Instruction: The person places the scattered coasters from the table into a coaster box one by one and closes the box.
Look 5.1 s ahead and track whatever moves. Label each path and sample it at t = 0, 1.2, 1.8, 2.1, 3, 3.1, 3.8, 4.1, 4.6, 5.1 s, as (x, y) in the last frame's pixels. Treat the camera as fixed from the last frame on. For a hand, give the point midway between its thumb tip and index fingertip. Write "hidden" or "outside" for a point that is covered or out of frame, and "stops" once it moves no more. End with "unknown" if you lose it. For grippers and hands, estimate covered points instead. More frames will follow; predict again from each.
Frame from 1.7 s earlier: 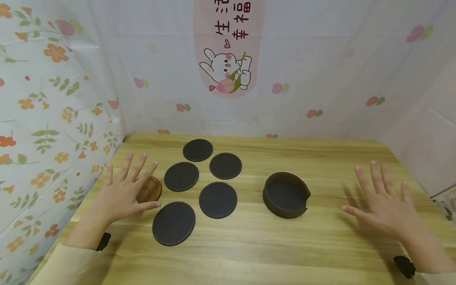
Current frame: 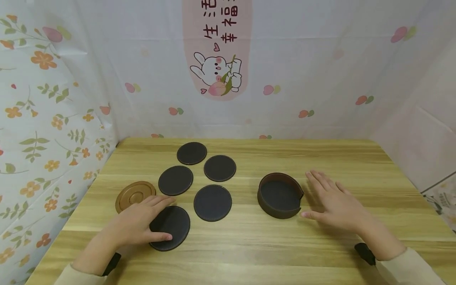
black round coaster: (169, 228) (168, 227) (169, 226) (171, 223) (186, 213) (190, 212) (219, 207) (230, 205) (248, 201) (265, 195)
left hand: (177, 219) (177, 228) (177, 226) (178, 224) (193, 214) (197, 213) (224, 209) (235, 207) (255, 203) (271, 198)
right hand: (306, 192) (293, 194) stops

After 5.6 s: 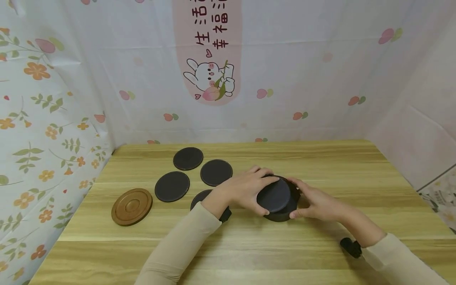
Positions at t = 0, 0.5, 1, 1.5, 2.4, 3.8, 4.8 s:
left hand: (277, 196) (282, 194) (284, 196) (286, 197) (255, 188) (216, 208) (214, 210)

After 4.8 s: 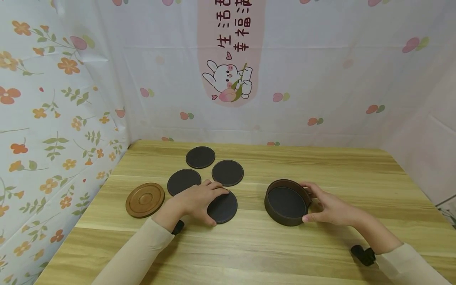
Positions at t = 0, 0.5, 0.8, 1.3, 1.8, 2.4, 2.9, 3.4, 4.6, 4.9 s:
black round coaster: (219, 206) (220, 205) (222, 205) (229, 203) (236, 201) (249, 198) (258, 199) (268, 199) (286, 197) (291, 198)
left hand: (226, 209) (225, 209) (228, 209) (234, 207) (241, 206) (253, 202) (262, 203) (272, 203) (290, 201) (294, 202)

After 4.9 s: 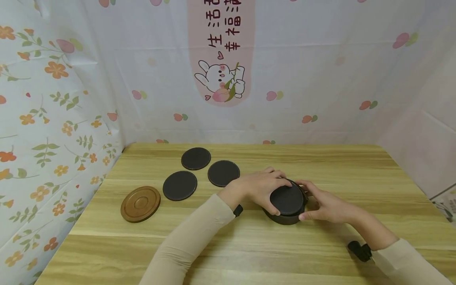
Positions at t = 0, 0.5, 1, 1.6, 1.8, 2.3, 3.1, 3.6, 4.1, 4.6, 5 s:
left hand: (289, 201) (289, 201) (275, 196) (247, 182) (242, 180) (234, 173) (232, 175) (233, 176) (232, 177) (230, 179) (231, 182)

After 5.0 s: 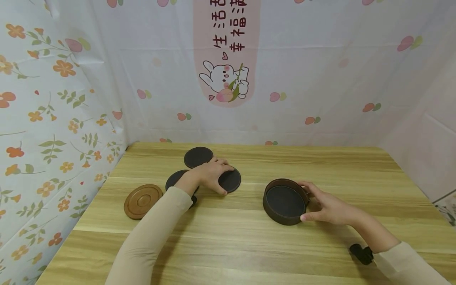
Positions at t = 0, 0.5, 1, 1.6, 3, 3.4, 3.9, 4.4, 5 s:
black round coaster: (225, 180) (228, 181) (232, 183) (240, 183) (270, 187) (278, 188) (286, 193) (291, 199) (285, 201)
left hand: (234, 182) (236, 184) (241, 186) (248, 186) (277, 191) (285, 194) (293, 198) (298, 204) (297, 203)

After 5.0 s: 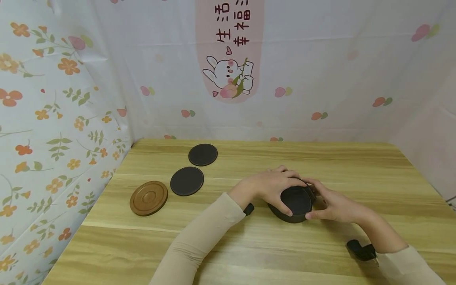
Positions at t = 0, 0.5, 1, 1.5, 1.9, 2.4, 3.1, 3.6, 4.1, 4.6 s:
left hand: (302, 201) (280, 194) (254, 188) (224, 179) (204, 175) (193, 179) (195, 182) (196, 183) (197, 185) (201, 187)

